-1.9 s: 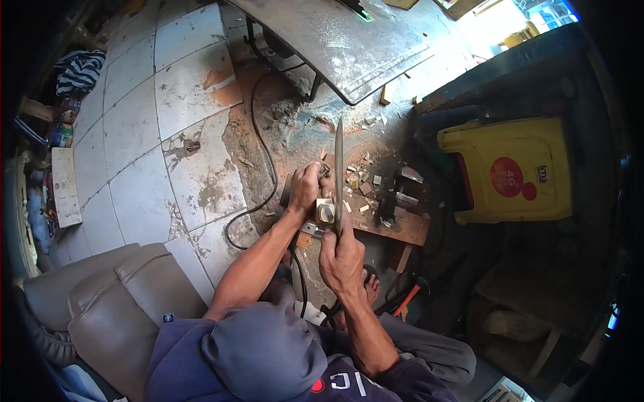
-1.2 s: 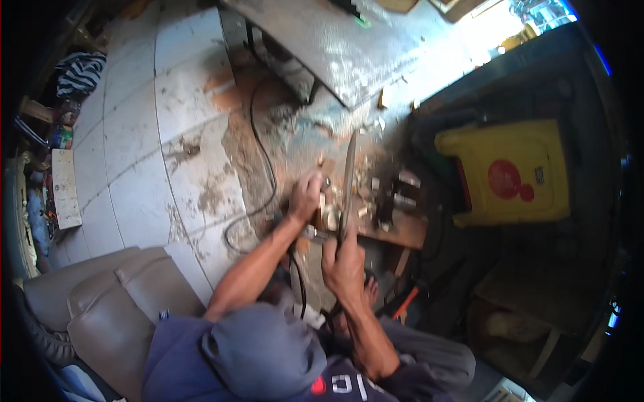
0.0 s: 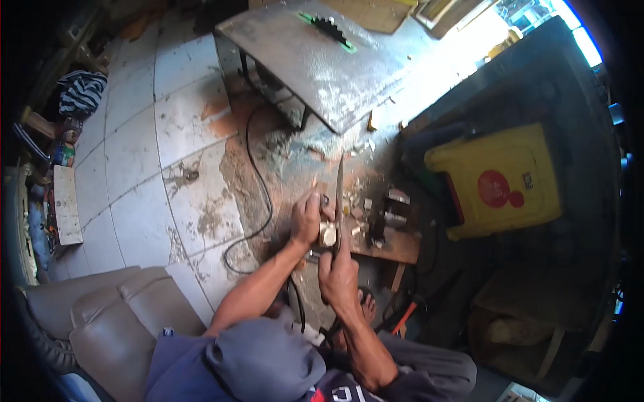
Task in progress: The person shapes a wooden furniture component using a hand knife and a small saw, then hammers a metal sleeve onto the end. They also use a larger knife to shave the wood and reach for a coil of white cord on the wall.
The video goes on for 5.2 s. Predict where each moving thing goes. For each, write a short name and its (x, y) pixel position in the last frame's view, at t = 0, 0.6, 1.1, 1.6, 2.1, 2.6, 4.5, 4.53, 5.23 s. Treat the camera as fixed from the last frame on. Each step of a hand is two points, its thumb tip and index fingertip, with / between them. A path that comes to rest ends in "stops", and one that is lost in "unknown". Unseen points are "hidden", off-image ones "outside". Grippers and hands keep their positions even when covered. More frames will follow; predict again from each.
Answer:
long steel knife: (339, 216) (334, 219) (337, 218) (332, 221) (345, 231) (334, 226) (336, 220) (336, 216) (333, 220)
wooden piece with round peg end: (327, 227) (323, 233) (324, 236) (323, 236) (329, 248) (322, 242) (323, 236) stops
left hand: (311, 189)/(324, 198) (332, 208)/(333, 206) (329, 196)/(332, 208) (328, 204)/(328, 211) (339, 206)/(341, 221) (327, 201)/(331, 213) (326, 248)/(315, 225) (326, 248)/(315, 224) (314, 248)/(314, 217)
right hand: (329, 237)/(343, 206) (335, 252)/(344, 220) (331, 255)/(336, 223) (332, 258)/(346, 231) (334, 269)/(341, 267) (330, 264)/(335, 260) (331, 266)/(345, 233) (332, 262)/(347, 229) (333, 255)/(336, 226)

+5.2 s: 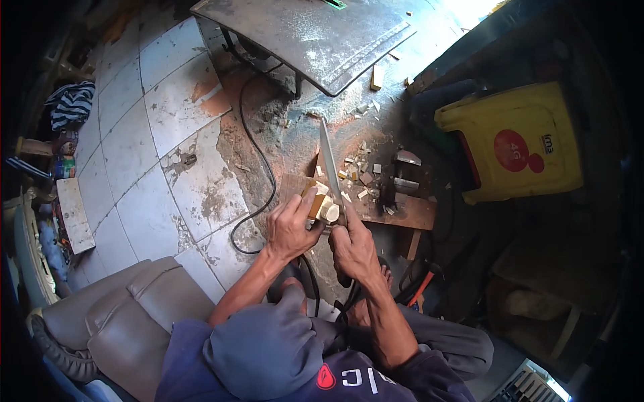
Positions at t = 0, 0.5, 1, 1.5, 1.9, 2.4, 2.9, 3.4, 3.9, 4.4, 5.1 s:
long steel knife: (335, 189) (332, 193) (314, 190) (315, 195) (329, 189) (317, 193) (314, 194) (320, 200) (338, 191) (331, 191) (303, 201)
wooden piece with round peg end: (322, 206) (304, 208) (307, 211) (307, 214) (313, 209) (306, 209) (308, 209) (311, 219) (306, 201) (303, 204) (301, 205)
left hand: (319, 220)/(314, 188) (305, 217)/(307, 190) (313, 217)/(309, 191) (315, 220)/(314, 196) (312, 228)/(310, 198) (305, 214)/(307, 197) (308, 216)/(310, 195) (305, 221)/(305, 199) (301, 208)/(303, 191) stops
right hand: (338, 228)/(339, 195) (338, 232)/(343, 203) (320, 235)/(322, 198) (321, 240)/(325, 199) (328, 243)/(339, 200) (324, 237)/(325, 200) (323, 239)/(324, 202) (327, 246)/(333, 201) (330, 231)/(342, 194) (315, 238)/(320, 221) (311, 239)/(316, 226)

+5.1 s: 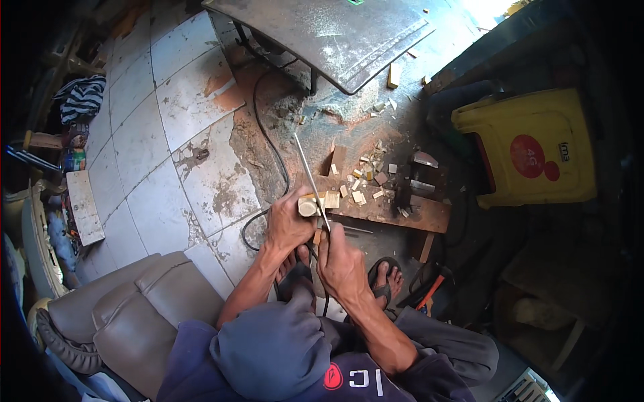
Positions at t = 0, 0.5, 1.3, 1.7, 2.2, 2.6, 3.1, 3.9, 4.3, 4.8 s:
long steel knife: (317, 200) (332, 200) (335, 210) (314, 204) (331, 204) (320, 206) (318, 209) (314, 203) (336, 204) (336, 200)

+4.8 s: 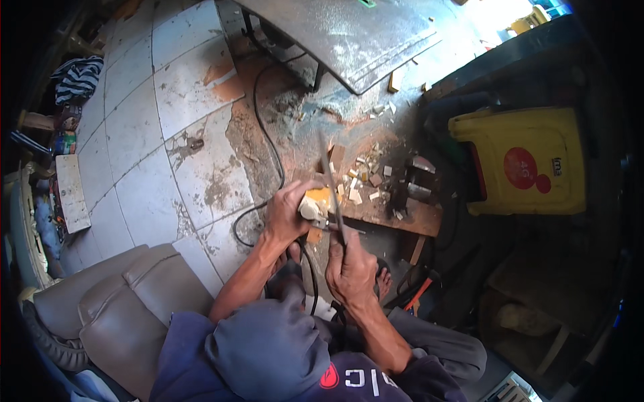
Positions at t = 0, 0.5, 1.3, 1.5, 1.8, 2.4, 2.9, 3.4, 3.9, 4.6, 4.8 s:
long steel knife: (335, 202) (332, 209) (304, 206) (327, 200) (343, 198) (328, 201) (331, 196) (321, 200) stops
left hand: (318, 214)/(320, 193) (315, 209)/(315, 192) (315, 214)/(306, 194) (320, 213)/(310, 197) (322, 209)/(312, 195) (320, 210)/(317, 200) (319, 209)/(313, 192) (310, 214)/(315, 193) stops
right hand: (331, 237)/(333, 231) (322, 241)/(330, 232) (314, 239)/(317, 223) (320, 244)/(329, 224) (325, 241)/(334, 223) (321, 245)/(329, 225) (332, 237)/(333, 225) (328, 238)/(331, 231) (329, 236)/(329, 225) (328, 239)/(329, 225) (327, 236)/(333, 229)

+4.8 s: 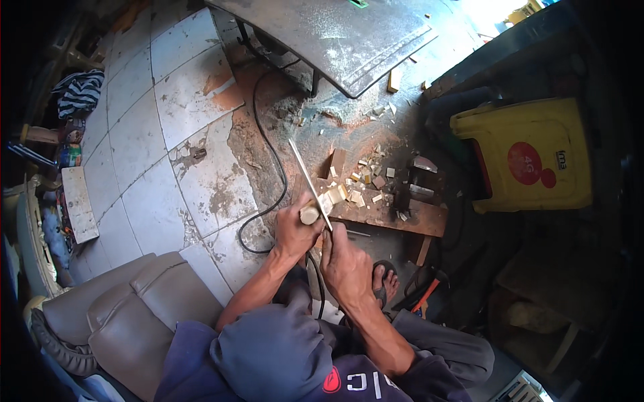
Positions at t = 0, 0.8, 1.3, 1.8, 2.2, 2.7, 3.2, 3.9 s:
long steel knife: (318, 203) (319, 199) (342, 207) (332, 199) (360, 213) (338, 198) (328, 206) (331, 203)
left hand: (328, 214)/(320, 198) (334, 208)/(328, 191) (335, 210)/(328, 189) (332, 217)/(331, 184) (325, 218)/(322, 185) (332, 219)/(326, 191) stops
right hand: (330, 239)/(335, 232) (328, 242)/(335, 219) (336, 243)/(339, 221) (336, 233)/(337, 218) (343, 244)/(345, 226) stops

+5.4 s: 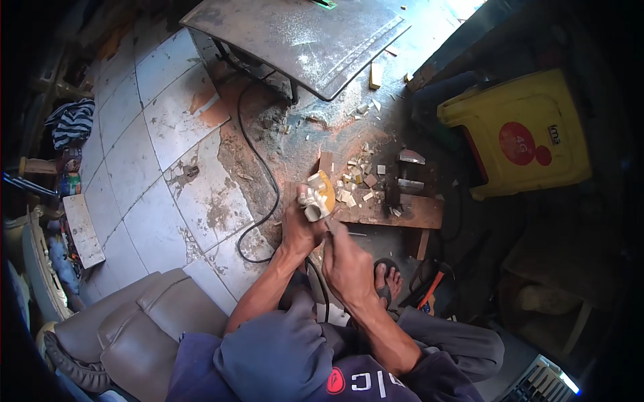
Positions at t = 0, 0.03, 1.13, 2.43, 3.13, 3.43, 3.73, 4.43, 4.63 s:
long steel knife: (321, 206) (318, 206) (315, 214) (337, 197) (334, 192) (337, 191) (338, 195) (373, 175) (369, 190)
wooden piece with round peg end: (317, 200) (315, 200) (318, 207) (317, 195) (317, 199) (320, 193) (320, 191) (308, 195) (299, 197)
left hand: (336, 206)/(322, 190) (335, 206)/(320, 191) (329, 217)/(317, 191) (342, 196)/(318, 185) (338, 204)/(325, 191) (338, 197)/(324, 178) (340, 193)/(324, 174) (332, 203)/(320, 186) (323, 209)/(306, 210)
right hand: (328, 239)/(330, 221) (328, 240)/(331, 223) (334, 243)/(334, 233) (336, 236)/(340, 224) (336, 222)/(332, 217) (339, 226)/(343, 211) (340, 225)/(343, 214) (366, 211)/(370, 196) (364, 218)/(368, 207)

